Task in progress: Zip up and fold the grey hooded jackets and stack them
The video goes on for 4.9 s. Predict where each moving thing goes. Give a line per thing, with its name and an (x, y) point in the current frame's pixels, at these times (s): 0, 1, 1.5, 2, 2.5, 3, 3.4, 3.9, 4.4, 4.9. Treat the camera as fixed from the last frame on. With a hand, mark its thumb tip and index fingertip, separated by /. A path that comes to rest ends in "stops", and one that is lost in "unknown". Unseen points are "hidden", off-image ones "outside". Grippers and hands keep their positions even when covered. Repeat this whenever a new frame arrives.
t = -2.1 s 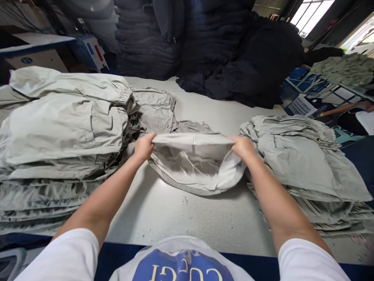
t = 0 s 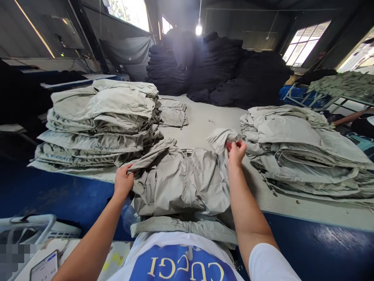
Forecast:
grey hooded zip jacket: (184, 181) (190, 196) (191, 185) (190, 188) (190, 188) (191, 177) (191, 169) (191, 171) (191, 173) (191, 174)
left hand: (131, 172)/(134, 163) (180, 165)/(179, 160) (177, 170)/(176, 158) (181, 166)/(180, 159) (193, 165)/(188, 151) (192, 156)/(189, 146) (191, 157)/(192, 146) (190, 157)/(192, 144) (184, 152)/(193, 152) (184, 154)/(193, 154)
right hand: (227, 143)/(231, 138) (199, 169)/(200, 163) (208, 167)/(205, 161) (202, 168)/(203, 169) (200, 153)/(199, 155) (200, 145)/(200, 148) (198, 145)/(198, 148) (196, 148)/(196, 147) (199, 153)/(194, 154) (197, 155)/(196, 154)

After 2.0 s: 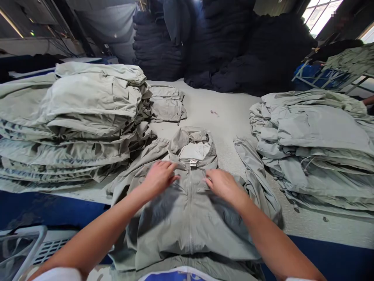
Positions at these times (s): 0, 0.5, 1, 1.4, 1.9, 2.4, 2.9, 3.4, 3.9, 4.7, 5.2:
grey hooded zip jacket: (190, 207) (191, 201) (191, 189) (191, 180) (191, 182) (191, 185) (192, 186) (191, 189) stops
left hand: (179, 177)/(177, 167) (193, 172)/(187, 153) (192, 160)/(188, 147) (191, 161)/(192, 147) (190, 161)/(192, 144) (182, 155)/(192, 155) (182, 157)/(193, 157) (183, 158)/(194, 157) (184, 156)/(191, 157) (187, 157)/(188, 157) (187, 157)/(187, 157)
right hand: (204, 179)/(206, 179) (202, 156)/(200, 158) (202, 146)/(202, 150) (199, 146)/(199, 149) (196, 151)/(196, 149) (200, 156)/(194, 157) (198, 159)/(197, 158) (200, 162)/(199, 163) (197, 160)/(199, 161) (199, 158)/(201, 157) (191, 165)/(192, 159)

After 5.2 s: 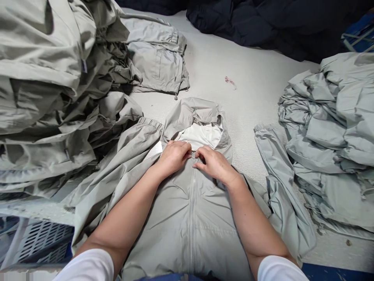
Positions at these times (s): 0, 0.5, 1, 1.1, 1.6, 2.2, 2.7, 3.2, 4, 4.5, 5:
grey hooded zip jacket: (192, 206) (192, 206) (192, 206) (192, 206) (192, 207) (193, 206) (192, 204) (191, 191) (190, 208) (192, 203) (194, 207)
left hand: (188, 154)/(189, 154) (188, 155)/(189, 154) (189, 155)/(189, 154) (189, 155)/(189, 154) (191, 156)/(190, 154) (191, 156)/(190, 153) (188, 150)/(185, 149) (194, 128)/(193, 127) (193, 181)/(195, 160) (190, 187)/(191, 168) (191, 186)/(192, 168)
right hand: (194, 166)/(195, 158) (198, 162)/(195, 159) (201, 160)/(196, 156) (201, 160)/(196, 156) (202, 156)/(200, 158) (203, 151)/(200, 152) (201, 150)/(197, 149) (204, 124)/(203, 125) (202, 171)/(203, 153) (260, 149)/(269, 137) (305, 132)/(292, 131)

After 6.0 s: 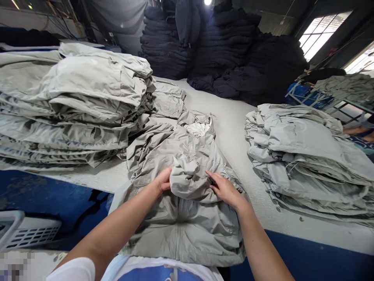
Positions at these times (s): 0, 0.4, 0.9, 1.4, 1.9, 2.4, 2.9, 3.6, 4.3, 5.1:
right hand: (212, 185)/(205, 171) (218, 186)/(208, 183) (248, 170)/(245, 163) (228, 178)/(230, 169) (232, 169)/(227, 165) (201, 172)/(201, 162) (202, 173)/(202, 162) (220, 169)/(218, 163) (212, 166)/(210, 161) (203, 164)/(205, 158)

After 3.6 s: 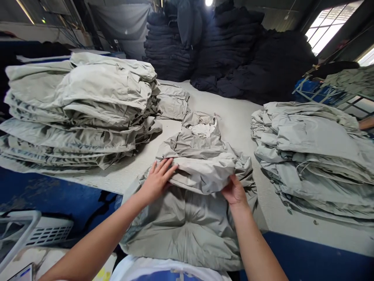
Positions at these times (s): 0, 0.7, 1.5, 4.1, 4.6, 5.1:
grey hooded zip jacket: (190, 195) (189, 194) (190, 191) (79, 64) (118, 105) (114, 102)
left hand: (169, 181)/(178, 167) (179, 164)/(181, 157) (176, 182)/(177, 171) (49, 12)/outside (117, 70)/(116, 66) (108, 67)/(109, 65)
right hand: (227, 171)/(224, 165) (218, 167)/(215, 163) (209, 166)/(210, 160) (120, 26)/(130, 15) (120, 71)/(128, 69) (140, 70)/(142, 68)

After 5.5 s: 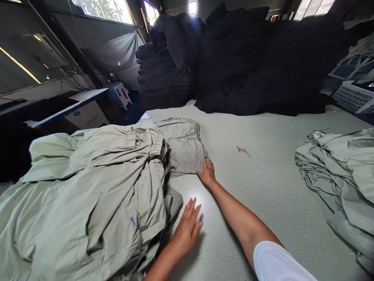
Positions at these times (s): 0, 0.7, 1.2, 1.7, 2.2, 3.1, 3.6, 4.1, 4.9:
folded grey jacket: (184, 146) (182, 143) (202, 150) (228, 155) (227, 157) (228, 173) (228, 173) (228, 173) (223, 164)
left hand: (197, 222)/(200, 205) (179, 170)/(170, 168) (176, 171)/(168, 169) (179, 175)/(170, 171) (205, 213)/(201, 201) outside/(209, 280) outside (215, 266)/(210, 242) (219, 216)/(211, 201)
right hand: (198, 171)/(205, 159) (191, 159)/(193, 153) (230, 164)/(230, 159) (254, 179)/(253, 170) (252, 182)/(250, 181) (252, 272)/(249, 248) outside/(250, 261) (245, 242)/(244, 224) (237, 179)/(234, 171)

